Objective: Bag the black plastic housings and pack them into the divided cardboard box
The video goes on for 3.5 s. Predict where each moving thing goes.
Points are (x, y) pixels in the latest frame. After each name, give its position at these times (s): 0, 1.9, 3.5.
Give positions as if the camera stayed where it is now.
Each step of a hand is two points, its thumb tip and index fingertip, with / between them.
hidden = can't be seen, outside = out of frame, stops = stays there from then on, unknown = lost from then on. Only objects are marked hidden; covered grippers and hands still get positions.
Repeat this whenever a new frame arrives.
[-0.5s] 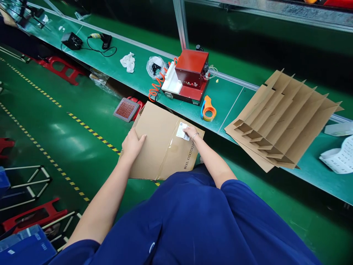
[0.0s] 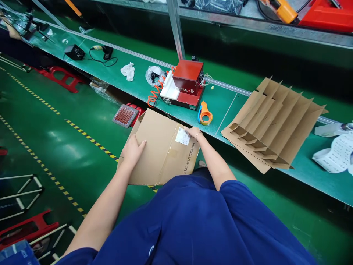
divided cardboard box: (163, 149) (146, 158) (155, 159)
left hand: (145, 140)/(138, 136) (161, 184)/(165, 178) unknown
right hand: (183, 123)/(185, 129) (173, 147)/(174, 144) (178, 128)/(187, 131)

